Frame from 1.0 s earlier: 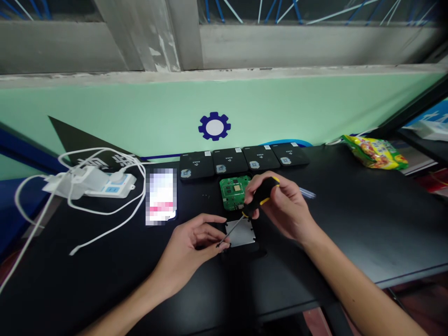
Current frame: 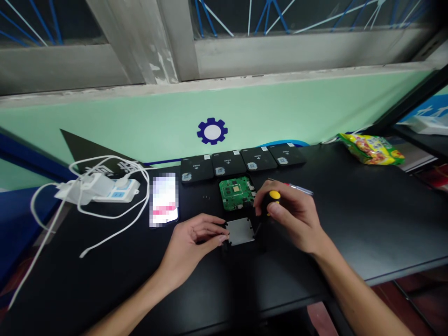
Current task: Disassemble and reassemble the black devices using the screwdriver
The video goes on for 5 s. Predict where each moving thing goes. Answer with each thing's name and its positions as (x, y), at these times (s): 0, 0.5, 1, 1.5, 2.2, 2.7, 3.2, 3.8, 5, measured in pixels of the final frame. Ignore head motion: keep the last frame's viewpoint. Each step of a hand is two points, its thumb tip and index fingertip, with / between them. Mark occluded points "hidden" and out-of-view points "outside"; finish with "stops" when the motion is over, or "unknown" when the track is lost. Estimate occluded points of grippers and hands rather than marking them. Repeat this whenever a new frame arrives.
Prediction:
black and yellow screwdriver: (268, 206) (267, 211) (274, 221) (281, 223) (283, 223) (281, 226) (280, 227) (282, 226) (278, 226)
right hand: (265, 204)/(257, 210) (261, 218)/(253, 218) (285, 222)/(264, 237) (288, 235)/(283, 219) (297, 240)/(279, 219) (291, 244)/(282, 218) (296, 239)/(279, 232) (292, 222)/(278, 236) (291, 250)/(278, 223)

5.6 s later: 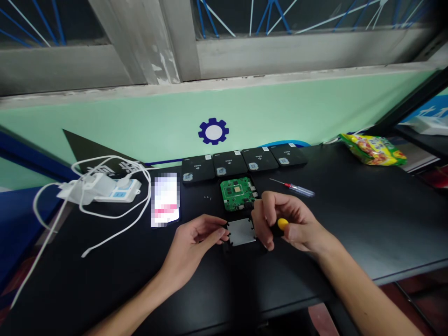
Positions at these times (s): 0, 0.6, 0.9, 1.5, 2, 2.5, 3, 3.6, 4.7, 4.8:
black and yellow screwdriver: (277, 227) (263, 211) (270, 209) (264, 212) (261, 217) (251, 225) (240, 221) (236, 222) (241, 224) (241, 224)
left hand: (227, 230)/(227, 225) (227, 237)/(224, 225) (228, 242)/(226, 228) (230, 243)/(228, 230) (226, 239)/(226, 230) (229, 240)/(227, 226) (230, 241)/(229, 225) (225, 232)/(230, 234) (224, 235)/(228, 241) (223, 235)/(228, 242)
right hand: (287, 238)/(274, 227) (258, 225)/(249, 214) (275, 209)/(266, 203) (265, 216)/(258, 211) (265, 224)/(251, 212) (259, 237)/(237, 221) (245, 228)/(227, 218) (237, 233)/(221, 221) (242, 225)/(240, 242) (243, 235)/(239, 231)

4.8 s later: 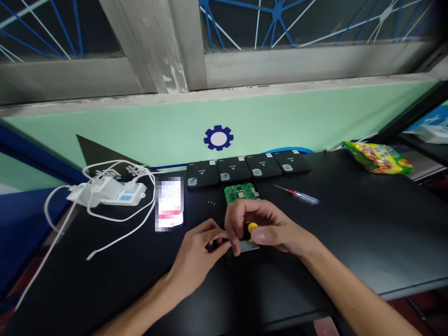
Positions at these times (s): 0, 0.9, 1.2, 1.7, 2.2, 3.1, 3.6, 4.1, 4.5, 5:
left hand: (227, 241)/(232, 248) (237, 264)/(232, 242) stops
right hand: (251, 242)/(246, 237) (249, 252)/(260, 225) (259, 222)/(249, 228) (251, 257)/(248, 231) (256, 215)/(243, 240) (254, 214)/(246, 244) (250, 252)/(251, 226) (251, 238)/(240, 243) (251, 238)/(244, 233) (248, 236)/(241, 235)

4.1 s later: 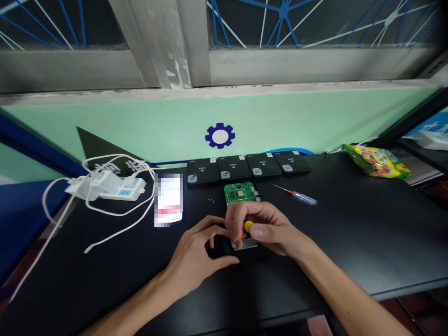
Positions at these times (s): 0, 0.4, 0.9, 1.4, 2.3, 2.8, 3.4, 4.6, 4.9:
black and yellow screwdriver: (246, 230) (249, 226) (248, 226) (245, 226) (271, 200) (303, 212) (298, 209) (305, 217) (305, 217)
black device cover with metal plate and label: (244, 241) (243, 241) (244, 240) (243, 240) (242, 238) (242, 238) (244, 247) (264, 239) (271, 243)
black device case with green circuit board: (241, 194) (241, 194) (241, 194) (241, 194) (241, 194) (241, 194) (241, 194) (242, 199) (241, 204)
left hand: (235, 259)/(232, 240) (235, 259)/(233, 240) (235, 259)/(232, 241) (236, 259)/(232, 240) (237, 257)/(235, 227) (240, 251)/(238, 228) (239, 261)/(240, 237) (224, 232)/(238, 217) (224, 232)/(234, 226)
right hand: (250, 234)/(240, 239) (251, 235)/(244, 230) (248, 233)/(240, 232) (245, 243)/(241, 225) (261, 198)/(265, 199) (299, 212)/(294, 205) (300, 212)/(296, 200) (268, 250)/(268, 236) (269, 254)/(269, 228)

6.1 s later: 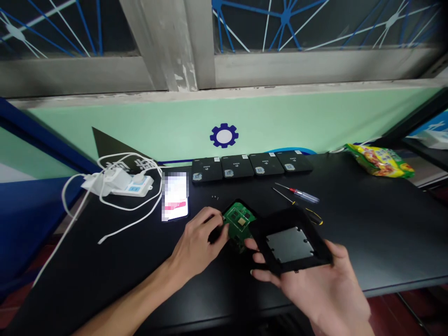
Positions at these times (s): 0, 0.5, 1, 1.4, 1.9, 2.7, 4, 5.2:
black device cover with metal plate and label: (289, 243) (296, 241) (300, 234) (262, 230) (266, 212) (272, 197) (245, 227) (242, 222)
black device case with green circuit board: (239, 224) (241, 230) (244, 232) (239, 235) (244, 233) (244, 230) (244, 233) (243, 228)
left hand: (224, 225)/(225, 231) (239, 257)/(236, 212) (234, 258)/(233, 205) (236, 261)/(238, 207) (236, 263)/(232, 200) (236, 255)/(230, 199) (237, 256)/(229, 197) (229, 213)/(230, 209)
right hand: (322, 227)/(272, 234) (322, 224)/(281, 224) (336, 231)/(289, 208) (267, 258)/(250, 215) (283, 239)/(256, 201) (291, 179)/(252, 189) (251, 258)/(241, 228) (253, 213)/(249, 203)

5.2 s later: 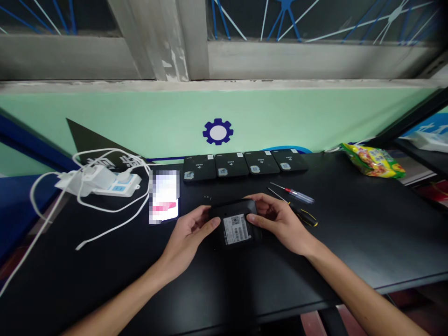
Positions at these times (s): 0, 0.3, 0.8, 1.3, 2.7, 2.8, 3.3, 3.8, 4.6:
black device cover with metal plate and label: (236, 226) (235, 226) (236, 217) (236, 214) (235, 233) (235, 233) (234, 236) (231, 238) (229, 243)
black device case with green circuit board: (236, 232) (235, 233) (236, 224) (236, 221) (235, 238) (235, 238) (234, 242) (231, 244) (229, 249)
left hand: (221, 216)/(224, 211) (221, 217)/(221, 215) (228, 226)/(226, 216) (228, 228)/(228, 213) (234, 250)/(226, 205) (234, 260)/(228, 203) (237, 266)/(230, 211) (231, 258)/(227, 221) (200, 209)/(208, 209)
right hand: (247, 216)/(243, 205) (246, 216)/(242, 206) (250, 209)/(247, 199) (244, 232)/(244, 202) (241, 225)/(236, 210) (242, 223)/(236, 208) (241, 215)/(236, 207) (199, 198)/(210, 195) (201, 208)/(208, 212)

